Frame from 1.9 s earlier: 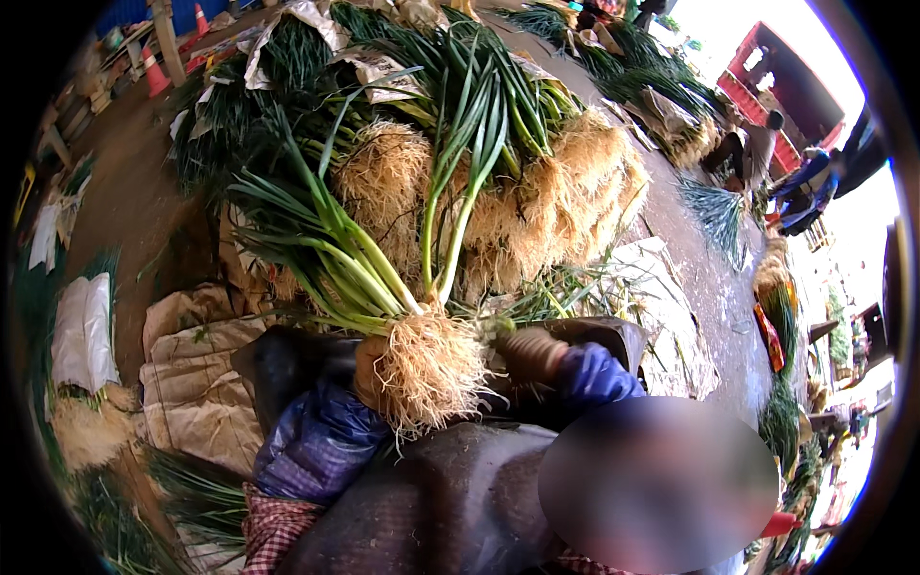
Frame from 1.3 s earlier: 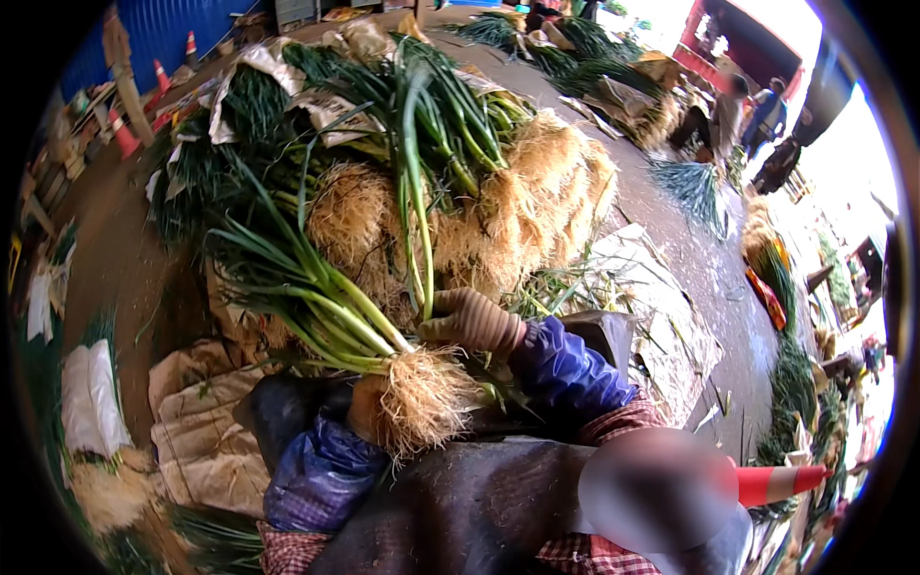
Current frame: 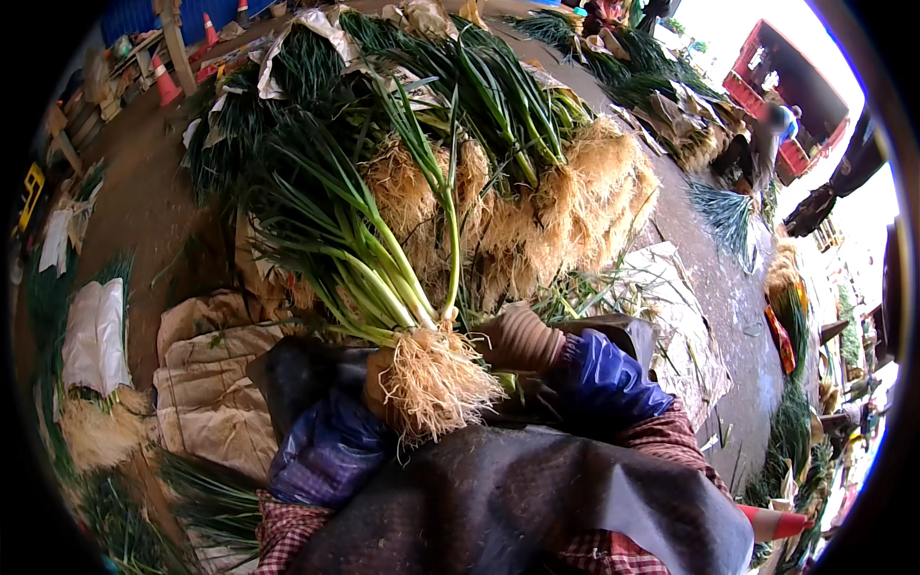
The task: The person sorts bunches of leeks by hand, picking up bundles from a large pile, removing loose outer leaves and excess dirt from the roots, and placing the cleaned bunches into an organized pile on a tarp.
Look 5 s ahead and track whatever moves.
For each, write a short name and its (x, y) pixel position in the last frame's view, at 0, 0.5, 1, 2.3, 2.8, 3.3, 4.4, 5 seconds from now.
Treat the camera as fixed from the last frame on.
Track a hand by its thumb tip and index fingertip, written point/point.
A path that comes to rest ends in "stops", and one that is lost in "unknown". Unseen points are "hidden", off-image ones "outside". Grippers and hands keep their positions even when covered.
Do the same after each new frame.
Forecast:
bunch of leeks: (377, 280) (378, 275) (380, 273) (391, 272) (378, 257) (383, 259) (378, 247) (376, 264)
pair of leeks: hidden hidden hidden (534, 120) (537, 127) (489, 206) (506, 192) (477, 202)
left hand: (413, 332)/(448, 330) (422, 338)/(453, 325) (429, 358)/(459, 346) (436, 363)/(472, 346) (427, 336)/(455, 312) (422, 319)/(456, 303) (465, 321)/(464, 300) (428, 320)/(474, 315)
right hand: (481, 351)/(485, 341) (461, 248)/(451, 255) (485, 189)/(460, 188) (474, 197)/(481, 200) (560, 158)/(572, 150) (470, 333)/(476, 320) (473, 291)/(454, 290) (471, 316)/(458, 313)

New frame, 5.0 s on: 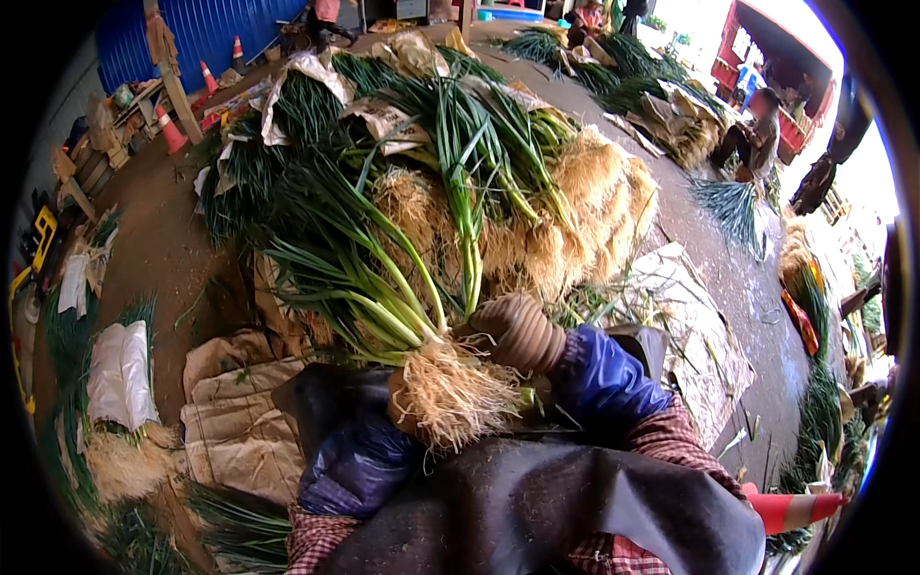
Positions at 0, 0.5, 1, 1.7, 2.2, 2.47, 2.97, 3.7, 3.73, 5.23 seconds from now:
bunch of leeks: (381, 295) (376, 296) (379, 301) (377, 307) (390, 297) (402, 306) (411, 311) (401, 315) (401, 315) (400, 325)
pair of leeks: (467, 230) (432, 234) (451, 240) (455, 246) (455, 239) (467, 244) (480, 250) (471, 227) (472, 226) (472, 268)
left hand: (433, 342)/(475, 334) (411, 343)/(457, 329) (415, 353)/(450, 340) (436, 356)/(465, 340) (431, 344)/(466, 337) (454, 357)/(484, 349) (483, 389)/(493, 354) (496, 402)/(502, 368) (496, 402)/(502, 368) (455, 368)/(493, 362)
right hand: (475, 336)/(462, 334) (440, 324)/(432, 310) (452, 315)/(446, 281) (479, 278)/(484, 278) (530, 437)/(530, 434) (593, 325)/(587, 304) (510, 345)/(517, 344) (471, 324)/(465, 323) (470, 325)/(464, 322) (571, 338)/(567, 336)

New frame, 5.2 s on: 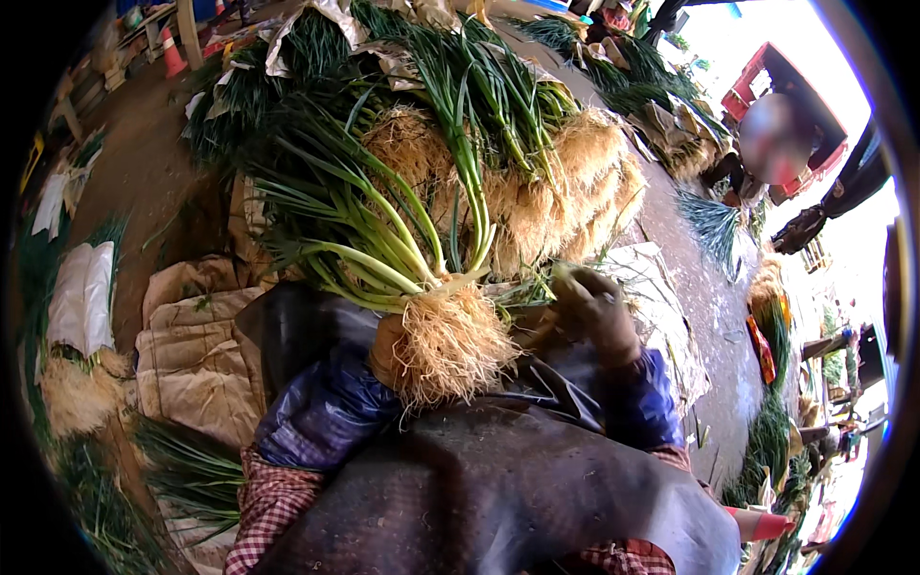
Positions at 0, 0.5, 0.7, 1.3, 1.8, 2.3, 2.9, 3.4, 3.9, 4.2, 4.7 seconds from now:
bunch of leeks: (388, 241) (392, 246) (393, 244) (392, 248) (368, 241) (355, 235) (386, 250) (373, 251) (373, 251) (368, 246) (407, 224)
pair of leeks: (474, 194) (472, 194) (473, 192) (467, 187) (458, 163) (451, 157) (453, 186) (451, 181) (452, 176) (456, 175) (457, 144)
left hand: (437, 295)/(476, 295) (433, 313)/(473, 304) (435, 315)/(474, 308) (438, 317)/(481, 305) (427, 308)/(456, 302) (429, 310)/(453, 304) (434, 319)/(460, 298) (429, 317)/(447, 293) (454, 329)/(466, 304) (471, 319)/(483, 307) (514, 263)/(523, 242)
right hand: (556, 287)/(550, 287) (520, 255)/(516, 250) (497, 241)/(491, 237) (514, 298)/(509, 246) (469, 305)/(462, 290) (474, 312)/(481, 313) (503, 289)/(488, 264) (471, 315)/(478, 310) (504, 277)/(496, 262) (478, 344)/(476, 278) (524, 258)/(513, 221)

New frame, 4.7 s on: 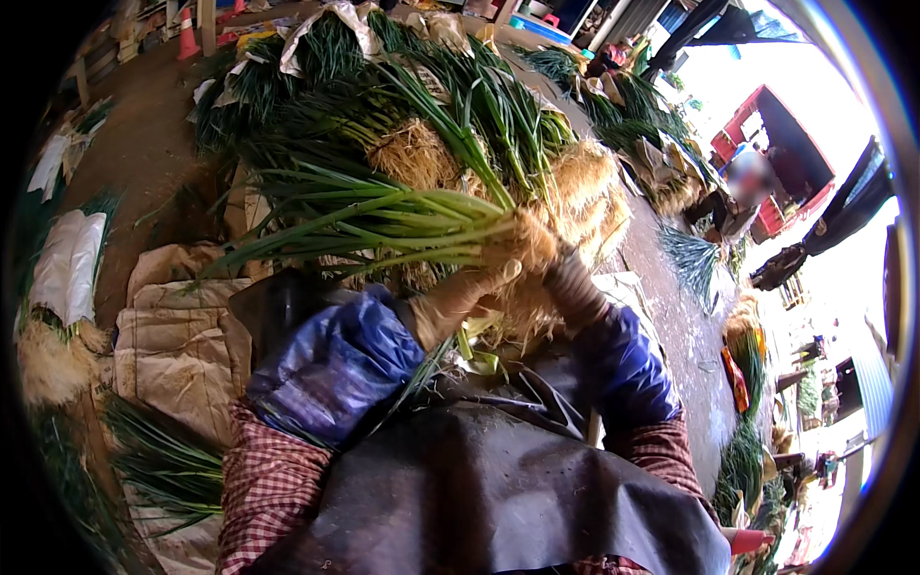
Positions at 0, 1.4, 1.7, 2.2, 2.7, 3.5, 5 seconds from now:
bunch of leeks: (417, 223) (419, 203) (433, 195) (426, 197) (424, 203) (479, 224) (662, 250)
left hand: (516, 265)/(522, 250) (442, 196)/(478, 197) (439, 183)/(476, 184) (452, 186)/(492, 187) (475, 208)/(500, 219) (562, 321)/(576, 301) (519, 209)/(526, 185)
right hand: (522, 264)/(513, 231) (516, 290)/(482, 272) (563, 319)/(560, 338) (585, 305)/(613, 258) (565, 337)/(564, 327) (587, 260)/(583, 231) (755, 213)/(743, 191)

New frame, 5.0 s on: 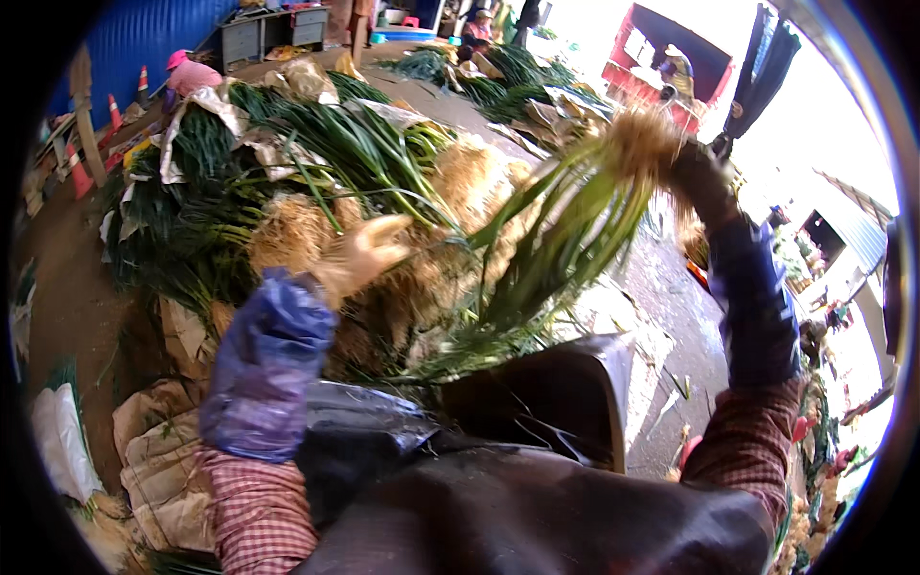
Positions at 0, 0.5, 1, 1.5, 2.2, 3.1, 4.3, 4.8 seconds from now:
bunch of leeks: (575, 230) (531, 273) (550, 263) (548, 252) outside (385, 256) (378, 273) (388, 290)
left hand: (412, 252)/(414, 221) (475, 341)/(480, 327) (541, 280)/(525, 209) (416, 269)/(416, 238) (472, 389)/(489, 340) (366, 290)/(405, 275) (414, 323)/(438, 322) (417, 316)/(434, 315)
right hand: (663, 150)/(642, 130) (633, 163)/(618, 134) (620, 209)/(581, 198) (685, 194)/(678, 178) (605, 4)/outside (470, 350)/(433, 345) (439, 384)/(439, 372) (514, 341)/(505, 320)

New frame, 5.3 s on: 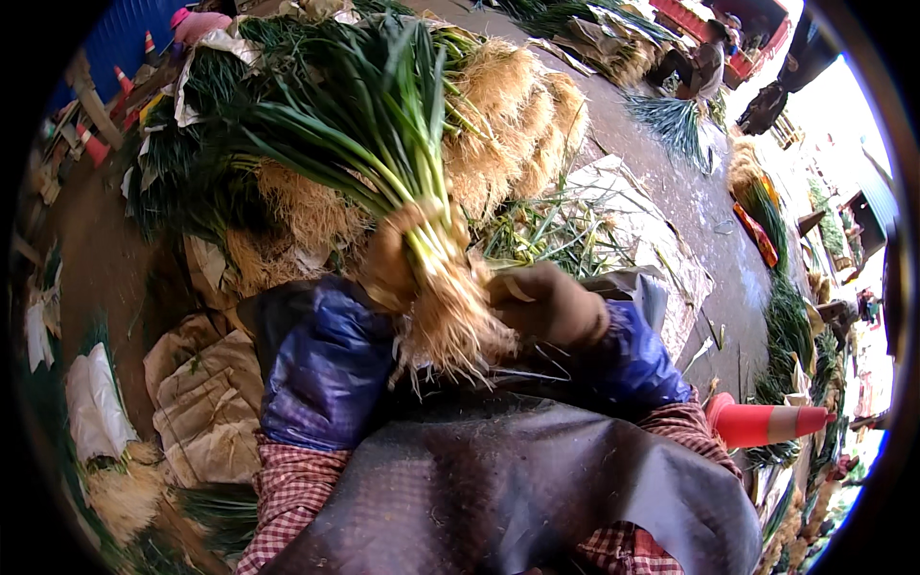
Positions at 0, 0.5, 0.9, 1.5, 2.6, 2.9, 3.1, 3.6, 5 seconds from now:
bunch of leeks: (402, 187) (377, 97) (391, 124) (386, 135) (342, 336) (335, 337) (327, 339) (325, 339) (262, 363)
left hand: (429, 198)/(451, 191) (378, 72)/(413, 78) (399, 123)/(432, 117) (400, 145)/(442, 132) (210, 488)/(211, 439) (206, 487)/(204, 446) (200, 485)/(198, 440) (205, 484)/(201, 446) (165, 416)/(158, 385)
right hand: (502, 298)/(501, 296) (565, 221)/(526, 208) (496, 312)/(482, 304) (505, 269)/(494, 261) (579, 186)/(567, 186) (592, 190)/(592, 200) (512, 219)/(508, 203) (464, 235)/(463, 232) (530, 178)/(521, 154)

